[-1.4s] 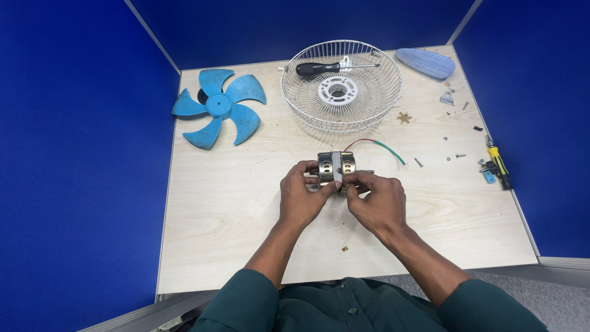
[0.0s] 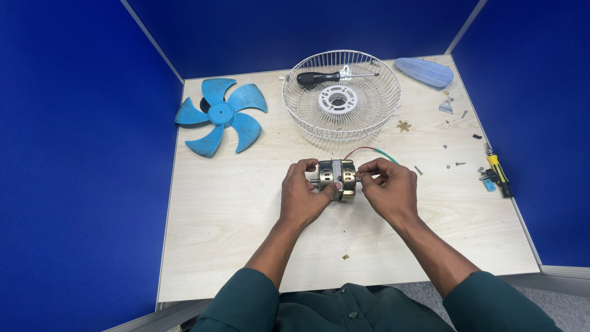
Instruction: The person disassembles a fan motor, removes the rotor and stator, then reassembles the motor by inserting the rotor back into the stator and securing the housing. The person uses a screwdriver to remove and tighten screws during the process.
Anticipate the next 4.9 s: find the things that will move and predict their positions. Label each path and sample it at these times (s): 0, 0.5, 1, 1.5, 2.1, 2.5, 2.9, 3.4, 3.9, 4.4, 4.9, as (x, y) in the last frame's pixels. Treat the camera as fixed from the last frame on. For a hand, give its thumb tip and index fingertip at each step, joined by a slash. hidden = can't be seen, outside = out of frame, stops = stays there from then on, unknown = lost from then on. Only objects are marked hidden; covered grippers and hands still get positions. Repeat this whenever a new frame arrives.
left hand: (338, 188)/(316, 165) (341, 177)/(317, 152) (356, 163)/(339, 147) (394, 154)/(381, 142) (419, 173)/(409, 161) (418, 174)/(408, 166) (412, 170)/(407, 167) (400, 156)/(395, 148) (378, 155)/(378, 148) (345, 156)/(345, 154) (318, 168)/(318, 166)
right hand: (367, 176)/(361, 171) (375, 153)/(374, 146) (407, 148)/(406, 140) (455, 164)/(460, 158) (456, 175)/(458, 168) (457, 176)/(459, 170) (452, 166)/(459, 163) (417, 145)/(427, 138) (380, 150)/(387, 146) (355, 154)/(360, 148) (342, 158)/(343, 151)

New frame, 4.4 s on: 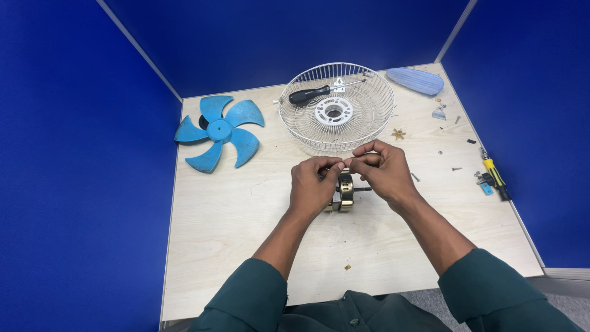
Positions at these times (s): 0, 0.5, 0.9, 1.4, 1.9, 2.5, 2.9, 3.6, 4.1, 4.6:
black-handled screwdriver: (324, 90) (324, 90) (324, 90) (324, 90) (324, 90) (326, 89) (326, 96) (334, 91) (388, 91) (436, 117)
left hand: (341, 165)/(340, 162) (315, 177)/(315, 176) (307, 176)/(308, 177) (304, 176)/(303, 177) (308, 184)/(306, 184) (307, 185)/(306, 182) (306, 178)/(306, 174) (316, 195)/(315, 191) (318, 196)/(315, 192) (321, 203)/(318, 198)
right hand: (351, 163)/(355, 156) (338, 166)/(338, 160) (334, 149)/(338, 143) (331, 125)/(331, 105) (329, 113)/(318, 86) (324, 111)/(317, 85) (325, 108)/(315, 91) (328, 99)/(325, 86) (372, 98)/(382, 86) (431, 124)/(483, 104)

